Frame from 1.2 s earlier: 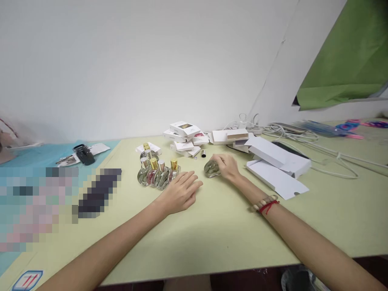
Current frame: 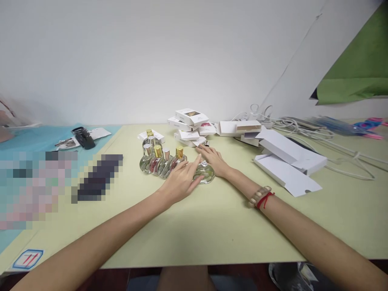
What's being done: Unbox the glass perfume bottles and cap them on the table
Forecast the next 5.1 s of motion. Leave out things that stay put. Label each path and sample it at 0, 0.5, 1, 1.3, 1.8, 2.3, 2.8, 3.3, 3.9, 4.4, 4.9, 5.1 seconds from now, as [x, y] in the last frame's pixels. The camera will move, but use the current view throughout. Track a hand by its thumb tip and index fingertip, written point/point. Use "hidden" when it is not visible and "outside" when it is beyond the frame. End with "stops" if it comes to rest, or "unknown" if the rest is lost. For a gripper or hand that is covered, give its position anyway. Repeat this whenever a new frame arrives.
small silver spray nozzle: hidden [199, 156] [203, 157] [203, 151] [205, 151] [202, 153] [205, 161] stops
left hand: [204, 178]/[204, 157] [203, 178]/[202, 163] stops
right hand: [198, 160]/[196, 149] [201, 158]/[196, 158] [203, 151]/[200, 153] [206, 148]/[200, 147] [207, 148]/[201, 150] [203, 155]/[198, 150] [208, 162]/[203, 157] [206, 165]/[205, 161] [207, 165]/[205, 161] stops

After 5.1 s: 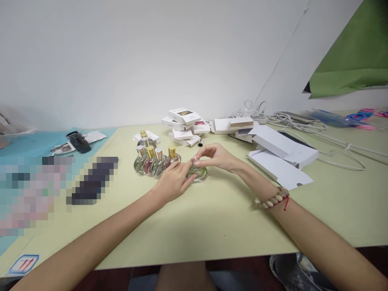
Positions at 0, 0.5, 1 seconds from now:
right hand: [198, 166]/[196, 161] [205, 147]/[205, 136] [200, 158]/[196, 147]

